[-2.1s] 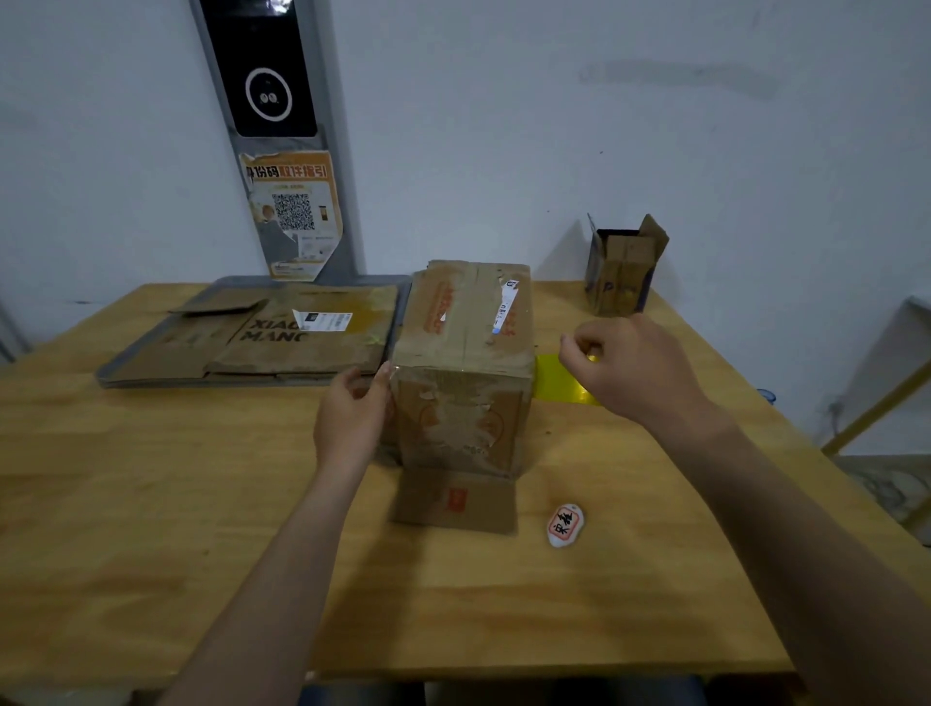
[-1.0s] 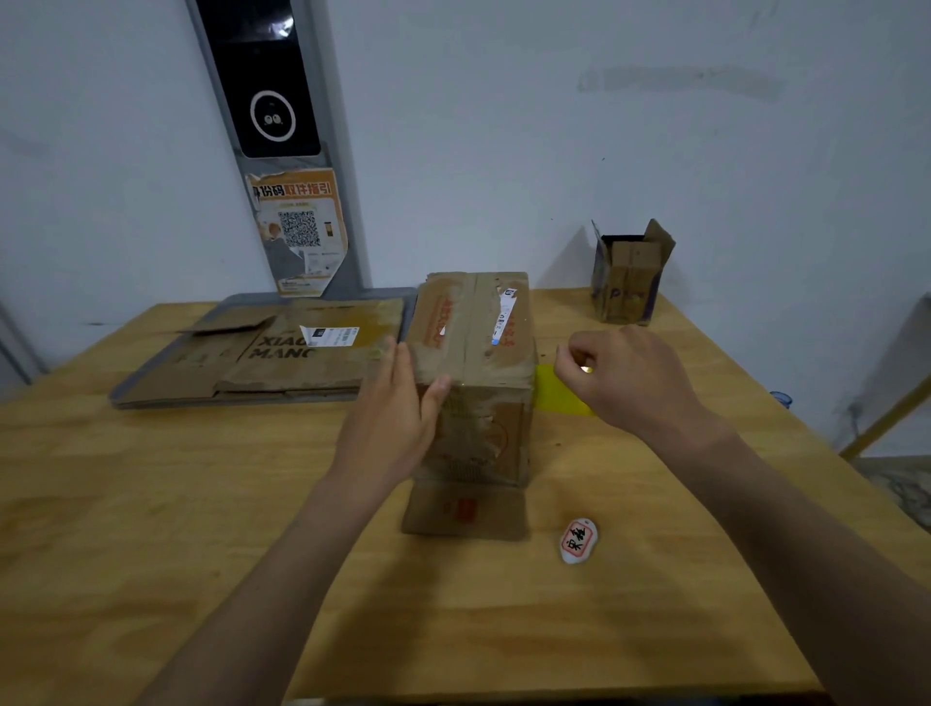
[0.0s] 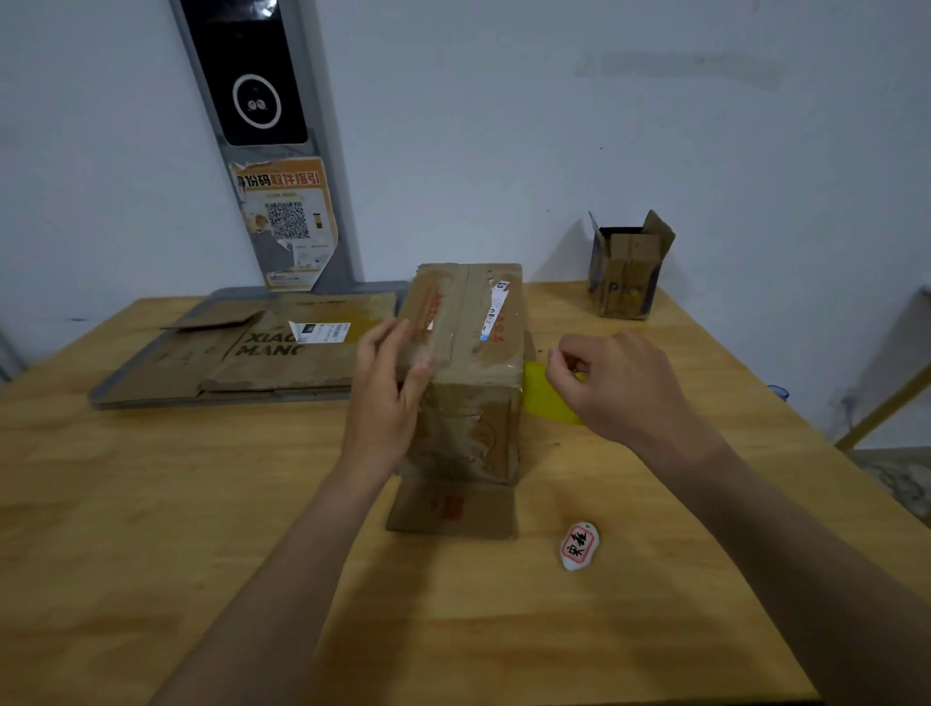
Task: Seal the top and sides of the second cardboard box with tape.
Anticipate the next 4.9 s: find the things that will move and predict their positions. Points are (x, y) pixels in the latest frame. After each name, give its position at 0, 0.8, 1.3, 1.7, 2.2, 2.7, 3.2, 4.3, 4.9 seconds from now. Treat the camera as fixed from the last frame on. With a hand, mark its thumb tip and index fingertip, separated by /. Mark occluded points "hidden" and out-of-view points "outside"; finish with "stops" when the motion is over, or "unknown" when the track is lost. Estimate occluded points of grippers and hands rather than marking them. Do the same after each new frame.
brown cardboard box with red print: (461, 378) (444, 376) (436, 374) (430, 373) (472, 361) (443, 317) (410, 368) (423, 377) (428, 378)
yellow tape roll: (557, 393) (540, 424) (512, 409) (500, 407) (574, 467) (484, 461) (453, 498) (463, 456) (384, 452)
left hand: (425, 350)/(407, 321) (472, 380)/(469, 339) (461, 384)/(463, 341) (363, 383)/(321, 351) (438, 379)/(410, 317) (452, 270)/(450, 203) (453, 254)/(466, 223) (496, 385)/(432, 353) (455, 377)/(447, 378)
right hand: (556, 349)/(579, 383) (521, 418)/(519, 381) (476, 392)/(487, 377) (468, 391)/(480, 371) (522, 432)/(523, 334) (496, 389)/(505, 286) (445, 362)/(433, 300) (478, 347)/(493, 320) (462, 323)/(494, 323)

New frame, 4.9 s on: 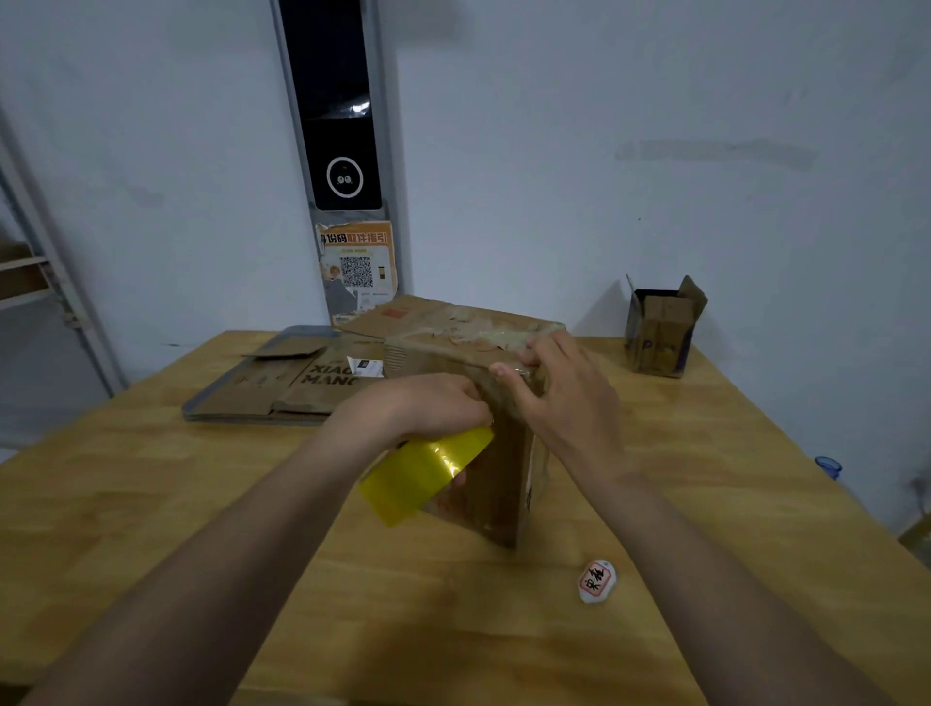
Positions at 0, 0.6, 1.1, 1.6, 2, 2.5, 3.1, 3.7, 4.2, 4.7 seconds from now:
yellow tape roll: (425, 469) (424, 468) (423, 485) (420, 485) (418, 483) (408, 480) (400, 479) (393, 508) (417, 497) (409, 484)
small white oval cutter: (596, 581) (596, 581) (596, 581) (584, 581) (571, 545) (537, 409) (483, 405) (547, 531) (556, 550) (556, 550)
left hand: (488, 409)/(481, 411) (488, 411)/(476, 404) (479, 421)/(486, 432) (473, 412)/(482, 430) (472, 410)/(478, 427) (465, 406)/(473, 426) (463, 407)/(464, 425) (448, 432)/(455, 451) (452, 414)/(465, 434) (438, 402)/(447, 412)
right hand: (497, 365)/(524, 367) (476, 390)/(525, 366) (520, 382)/(544, 346) (595, 589)/(578, 594) (593, 551)/(579, 558) (541, 402)/(519, 401) (464, 398)/(477, 391) (531, 535)/(531, 528) (566, 390)/(549, 354) (467, 395)/(505, 344)

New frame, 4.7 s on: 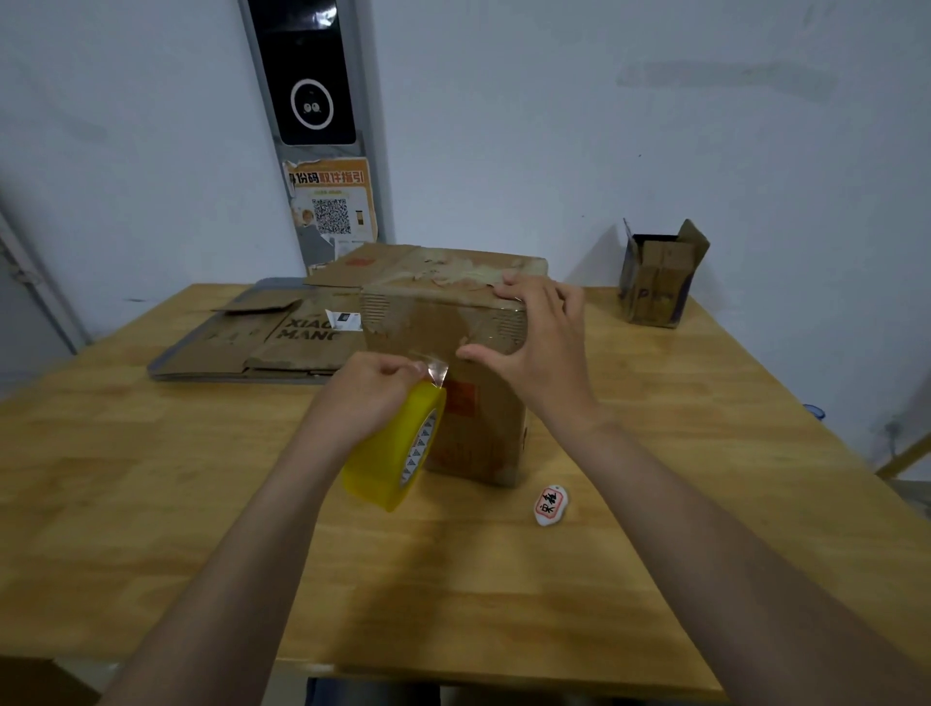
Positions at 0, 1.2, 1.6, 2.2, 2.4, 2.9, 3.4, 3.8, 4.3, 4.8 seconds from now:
brown cardboard box with red print: (451, 361) (415, 337) (431, 410) (450, 367) (460, 377) (463, 376) (455, 458) (467, 447) (460, 460) (460, 460)
yellow tape roll: (396, 444) (340, 426) (310, 371) (334, 337) (353, 372) (370, 391) (348, 441) (350, 413) (382, 432) (508, 534)
left hand: (425, 355)/(435, 367) (331, 372)/(336, 350) (359, 306)/(330, 281) (387, 309)/(353, 274) (400, 339)/(365, 309) (415, 341)/(388, 332) (402, 383)/(379, 374) (402, 357)/(376, 349) (366, 388)/(421, 305) (468, 397)/(487, 375)
right hand: (458, 348)/(499, 290) (477, 383)/(501, 346) (470, 325)/(473, 301) (495, 330)/(495, 296) (485, 354)/(491, 312) (489, 366)/(497, 319) (472, 398)/(488, 361) (482, 384)/(496, 365) (314, 487)/(332, 430) (488, 535)/(483, 529)

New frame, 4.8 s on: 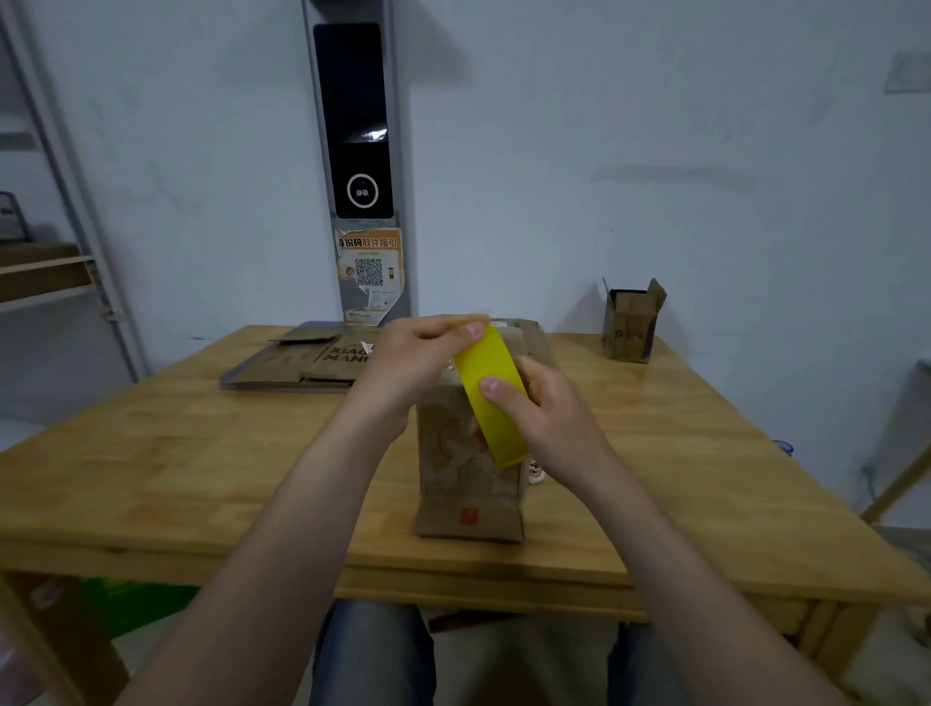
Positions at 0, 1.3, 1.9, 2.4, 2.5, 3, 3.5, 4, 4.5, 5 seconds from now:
brown cardboard box with red print: (465, 434) (465, 434) (465, 434) (465, 434) (465, 434) (465, 434) (463, 395) stops
yellow tape roll: (493, 395) (572, 417) (578, 392) (548, 391) (545, 390) (540, 386) (534, 386) stops
left hand: (474, 326)/(484, 319) (422, 328)/(424, 323) (395, 372)/(396, 364) (396, 366)/(397, 360) (397, 365)/(402, 360) (388, 361)/(392, 331) (494, 383)/(497, 366) (428, 353)/(432, 341) (505, 358)/(460, 339) (431, 349)/(421, 359)
right hand: (482, 376)/(480, 387) (552, 380)/(566, 407) (559, 339)/(589, 373) (535, 344)/(556, 364) (534, 344)/(555, 372) (533, 345)/(556, 377) (523, 345)/(541, 372) (522, 346)/(542, 372) (518, 347)/(537, 372) (524, 348)/(553, 370)

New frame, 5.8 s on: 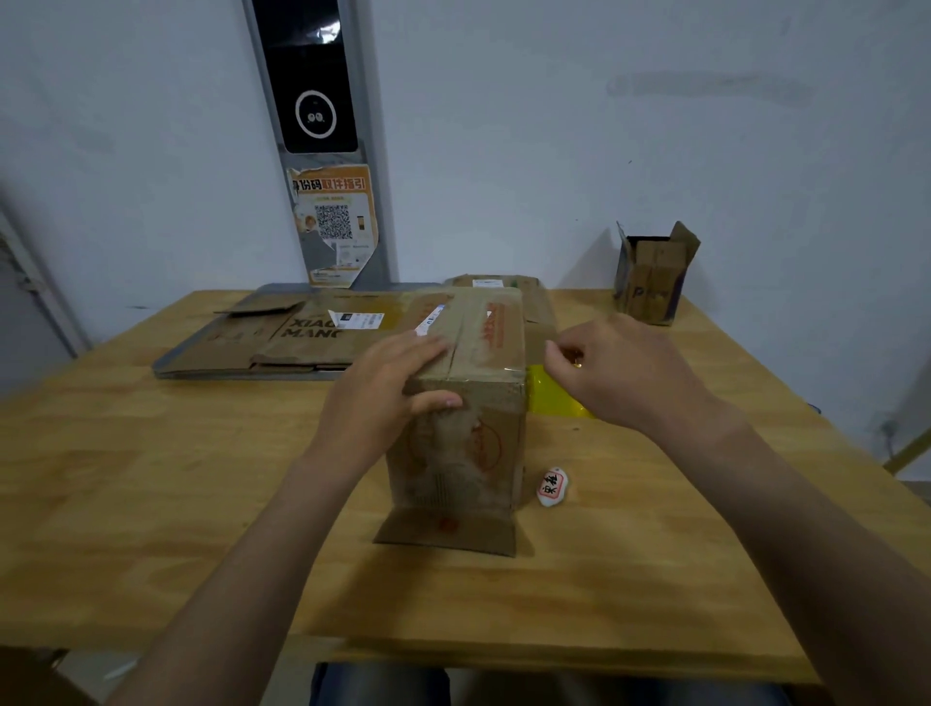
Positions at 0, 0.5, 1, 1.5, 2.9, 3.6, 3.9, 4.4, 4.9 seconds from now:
brown cardboard box with red print: (461, 403) (451, 405) (442, 403) (441, 400) (385, 360) (407, 356) (404, 348) (406, 344) (403, 337)
yellow tape roll: (559, 393) (541, 396) (561, 403) (538, 394) (500, 368) (462, 392) (460, 391) (472, 390) (389, 411)
left hand: (463, 396)/(444, 340) (490, 383)/(432, 316) (487, 372)/(475, 338) (425, 362)/(379, 305) (427, 305)/(440, 200) (427, 303)/(449, 259) (419, 304)/(423, 261) (485, 315)/(467, 325) (453, 340)/(429, 363)
right hand: (547, 340)/(590, 379) (526, 346)/(560, 386) (532, 393)/(533, 373) (492, 379)/(512, 362) (502, 257)/(481, 262) (479, 298)/(468, 310) (448, 281)/(438, 269) (451, 288)/(441, 275) (440, 287)/(434, 272)

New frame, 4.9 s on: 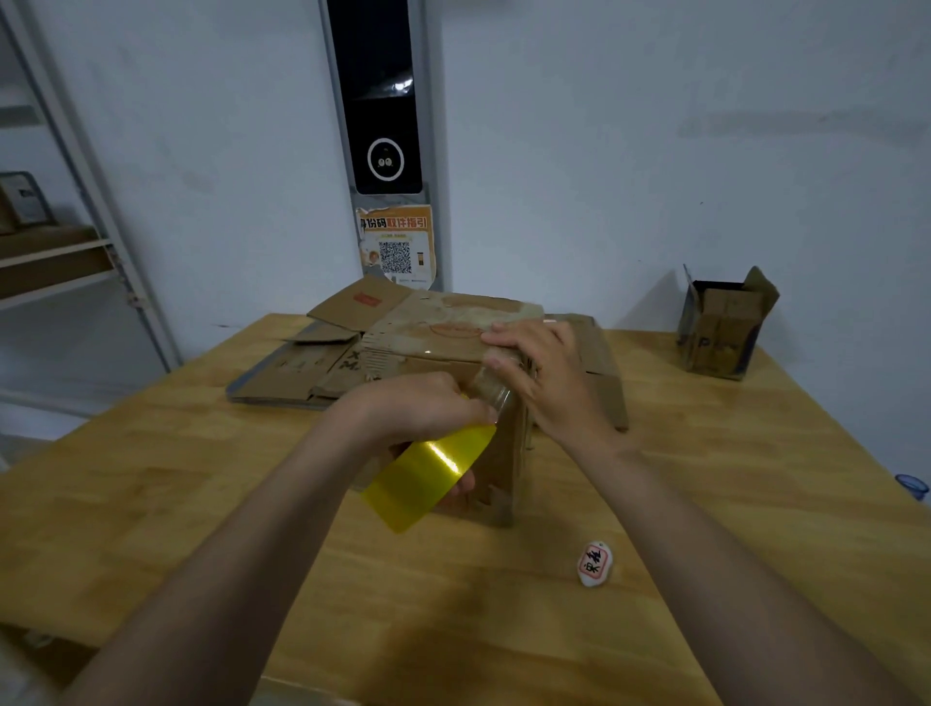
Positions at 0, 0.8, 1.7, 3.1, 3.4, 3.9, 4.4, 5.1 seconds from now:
brown cardboard box with red print: (448, 396) (445, 395) (447, 400) (447, 400) (447, 400) (442, 397) (440, 395) (457, 419)
yellow tape roll: (429, 472) (428, 482) (427, 478) (406, 488) (403, 490) (395, 488) (401, 477) (357, 414)
small white oval cutter: (594, 563) (594, 563) (566, 495) (574, 528) (573, 553) stops
left hand: (496, 413)/(470, 432) (470, 408)/(479, 419) (465, 409)/(477, 424) (456, 424)/(468, 436) (448, 416)/(461, 435) (427, 410)/(444, 429) (426, 401)/(436, 411) (373, 351)/(333, 339)
right hand: (487, 355)/(482, 336) (483, 364)/(495, 321) (561, 497)/(557, 511) (578, 535)/(570, 525) (567, 486)/(559, 462) (487, 341)/(485, 320) (448, 398)/(487, 336) (474, 321)/(514, 338)

